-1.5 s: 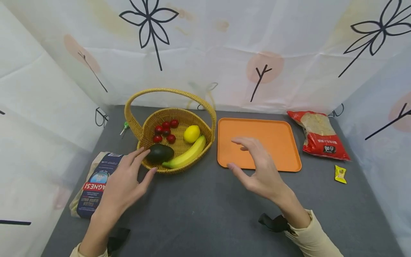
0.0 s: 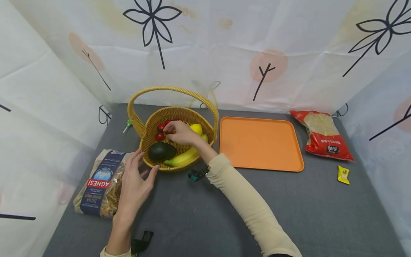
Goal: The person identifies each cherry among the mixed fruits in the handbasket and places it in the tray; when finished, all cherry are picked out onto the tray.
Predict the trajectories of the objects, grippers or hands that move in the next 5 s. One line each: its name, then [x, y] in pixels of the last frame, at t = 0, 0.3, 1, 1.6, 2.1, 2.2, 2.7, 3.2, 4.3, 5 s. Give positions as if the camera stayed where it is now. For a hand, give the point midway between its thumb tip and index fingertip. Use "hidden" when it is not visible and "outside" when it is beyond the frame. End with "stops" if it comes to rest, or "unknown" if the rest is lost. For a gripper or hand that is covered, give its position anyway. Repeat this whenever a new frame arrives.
red cherry: [171, 136] [170, 135] [167, 132] [180, 142] [230, 140] [239, 132] [238, 125] [229, 125] stops
right hand: [164, 135] [163, 138] [164, 135] [174, 145] [226, 143] [233, 135] [235, 124] [226, 125] [230, 124] [196, 141]

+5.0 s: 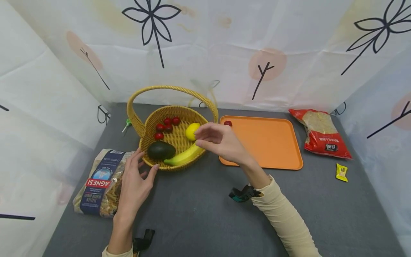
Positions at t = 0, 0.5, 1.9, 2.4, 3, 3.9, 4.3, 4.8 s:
red cherry: [159, 136] [159, 136] [158, 129] [168, 133] [211, 142] [241, 124] stops
right hand: [196, 140] [163, 129] [153, 131] [161, 135] [204, 147] [240, 125] [240, 123] [241, 122]

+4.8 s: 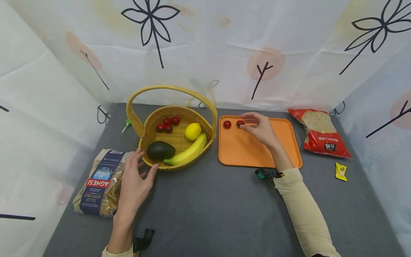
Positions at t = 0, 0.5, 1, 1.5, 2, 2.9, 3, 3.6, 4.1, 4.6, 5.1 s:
red cherry: [176, 121] [176, 121] [176, 121] hidden hidden [171, 119] [171, 119] [168, 120] [166, 121] [188, 137] [238, 131]
right hand: [241, 121] [224, 132] [181, 138] [166, 123] [164, 121] [170, 120] [169, 120] [164, 120] [161, 121] [184, 140] [237, 134]

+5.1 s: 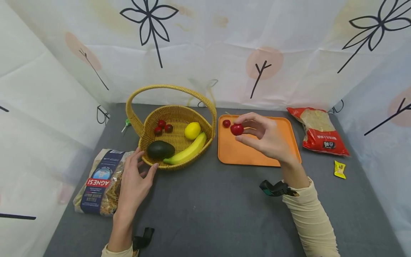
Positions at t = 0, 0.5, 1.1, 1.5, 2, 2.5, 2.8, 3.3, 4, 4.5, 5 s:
red cherry: [237, 129] [256, 123] stops
red cherry: [168, 128] [168, 128] [168, 128] [168, 128] [168, 128] [168, 128] [168, 128] [167, 129] [165, 129] [166, 127] [176, 134]
right hand: [236, 132] [255, 124] [255, 123] [255, 119] [238, 125] [199, 139] [175, 132] [161, 125] [161, 130] [162, 128] [172, 137]

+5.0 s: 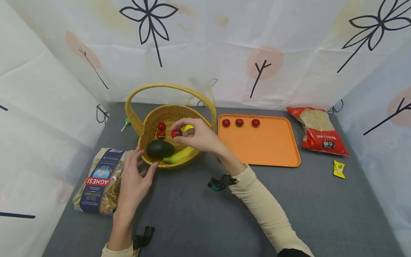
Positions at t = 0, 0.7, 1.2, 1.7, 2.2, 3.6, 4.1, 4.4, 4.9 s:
red cherry: [176, 133] [227, 138] [229, 138] [225, 141] stops
right hand: [172, 137] [225, 142] [227, 140] [223, 141] [228, 135] [160, 124] [157, 125] stops

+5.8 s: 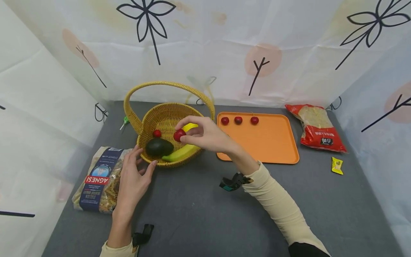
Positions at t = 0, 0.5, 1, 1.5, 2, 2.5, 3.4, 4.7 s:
red cherry: [180, 136] [234, 123] [240, 133] [238, 137] stops
right hand: [177, 136] [230, 128] [238, 135] [237, 138] [241, 136] [229, 133] [163, 130] [153, 128]

